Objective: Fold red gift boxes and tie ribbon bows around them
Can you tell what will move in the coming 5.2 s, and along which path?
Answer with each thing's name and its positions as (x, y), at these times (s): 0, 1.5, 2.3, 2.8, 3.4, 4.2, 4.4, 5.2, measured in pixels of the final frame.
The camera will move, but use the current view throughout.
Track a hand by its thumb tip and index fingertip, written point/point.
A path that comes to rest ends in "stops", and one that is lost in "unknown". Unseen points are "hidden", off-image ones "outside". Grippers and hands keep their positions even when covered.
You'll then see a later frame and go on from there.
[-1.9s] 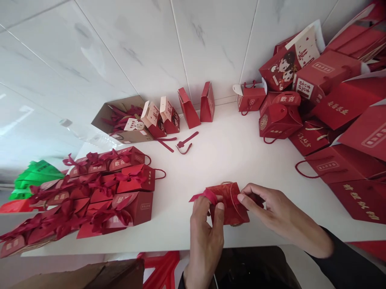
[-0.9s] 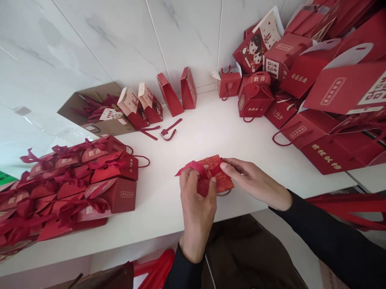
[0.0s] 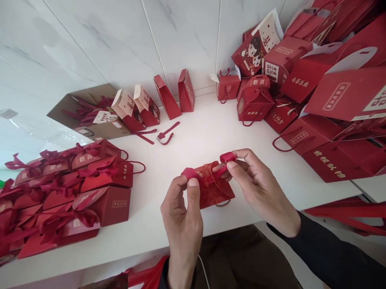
red satin ribbon: (208, 175) (205, 176) (203, 178) (204, 176) (207, 170) (207, 183) stops
left hand: (195, 177)/(200, 181) (204, 173)/(210, 174) (200, 179)/(204, 177) (200, 179)/(204, 176) (199, 178)/(204, 176) (176, 191)/(188, 188) (172, 191)/(186, 196) (179, 191)/(189, 182)
right hand: (227, 160)/(225, 163) (219, 176)/(227, 187) (209, 174)/(206, 178) (210, 166)/(208, 169) (217, 158)/(219, 162) (228, 172)/(232, 176) (229, 171)/(237, 180) (229, 168)/(228, 173)

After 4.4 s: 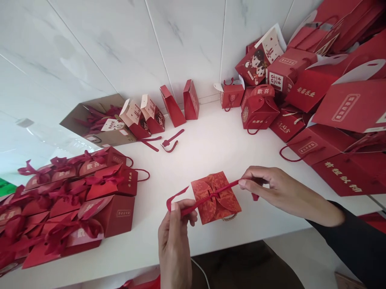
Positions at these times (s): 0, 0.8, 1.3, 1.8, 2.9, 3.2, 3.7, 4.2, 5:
red and gold patterned gift box: (216, 197) (216, 198) (216, 197) (216, 202) (217, 204) (220, 209) (218, 207) (219, 208) (216, 205)
red satin ribbon: (211, 195) (212, 194) (213, 194) (218, 196) (216, 195) (200, 191) (210, 193) (202, 193) (209, 194)
left hand: (178, 203)/(192, 208) (185, 203)/(194, 193) (185, 205)/(197, 203) (185, 194)/(198, 204) (193, 192)/(205, 200) (214, 192)/(219, 199) (199, 185)/(212, 191) (208, 199)/(214, 195) (201, 197)/(206, 190)
right hand: (236, 182)/(245, 192) (236, 180)/(235, 184) (235, 180)/(235, 185) (231, 170)/(230, 176) (232, 168)/(225, 170) (211, 195)/(195, 184) (224, 176)/(218, 182) (217, 190)/(206, 193) (215, 188)/(215, 197)

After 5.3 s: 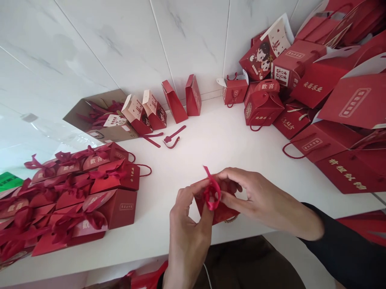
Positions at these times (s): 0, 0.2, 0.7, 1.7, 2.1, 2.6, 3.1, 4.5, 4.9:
red satin ribbon: (211, 193) (209, 192) (201, 189) (213, 192) (209, 188) (207, 185) (203, 179) (206, 191) (212, 183)
left hand: (211, 198)/(211, 183) (203, 195)/(204, 186) (182, 193)/(189, 201) (179, 195)/(186, 191) (206, 186)/(213, 195) (204, 178)/(207, 204) (202, 179)/(209, 190) (210, 203)/(207, 170) (209, 191)/(214, 187)
right hand: (216, 190)/(214, 191) (221, 185)/(221, 192) (221, 181)/(226, 191) (233, 165)/(233, 184) (224, 170)/(224, 179) (213, 182)/(204, 181) (215, 183)/(217, 187) (216, 184)/(204, 182) (221, 181)/(211, 179)

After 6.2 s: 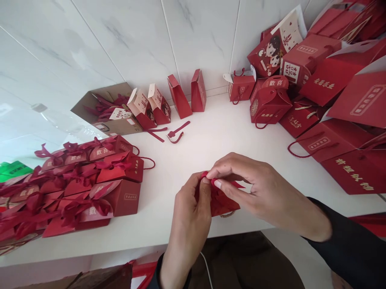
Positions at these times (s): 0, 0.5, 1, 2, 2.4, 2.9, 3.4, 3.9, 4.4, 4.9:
red and gold patterned gift box: (220, 199) (221, 200) (219, 198) (215, 195) (218, 196) (218, 196) (216, 196) stops
red satin ribbon: (212, 181) (207, 185) (213, 184) (215, 190) (214, 190) (215, 189) (214, 198) (212, 195) (213, 192) (211, 194)
left hand: (210, 175)/(218, 182) (219, 182)/(221, 193) (215, 175)/(215, 200) (214, 182)/(222, 179) (216, 191)/(216, 190) (204, 188)/(213, 184) (200, 194)/(208, 202) (198, 197)/(208, 203) (202, 192)/(204, 187) (194, 200)/(200, 210)
right hand: (221, 180)/(209, 182) (220, 182)/(201, 182) (222, 175)/(212, 177) (227, 196)/(225, 197) (226, 188)/(208, 173) (218, 183)/(202, 181) (215, 185)/(212, 190) (216, 185)/(214, 191) (215, 179)/(215, 184) (224, 180)/(226, 184)

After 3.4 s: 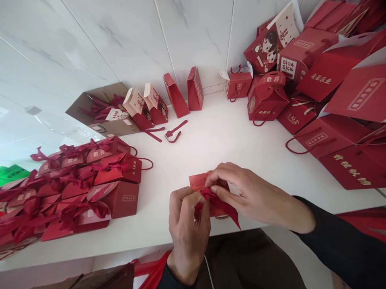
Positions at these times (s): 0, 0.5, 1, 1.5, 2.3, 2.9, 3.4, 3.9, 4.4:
left hand: (197, 194)/(205, 202) (196, 197)/(205, 204) (200, 192)/(201, 187) (191, 200)/(197, 210) (194, 202)/(196, 215) (196, 199)/(196, 211) (191, 201)/(192, 206) (190, 196)/(193, 198) (186, 195)/(189, 196)
right hand: (212, 184)/(209, 190) (213, 185)/(212, 191) (211, 179)/(212, 184) (221, 179)/(224, 183) (223, 177)/(224, 182) (212, 188)/(207, 192) (220, 182)/(220, 183) (219, 187)/(223, 188) (220, 181)/(226, 187)

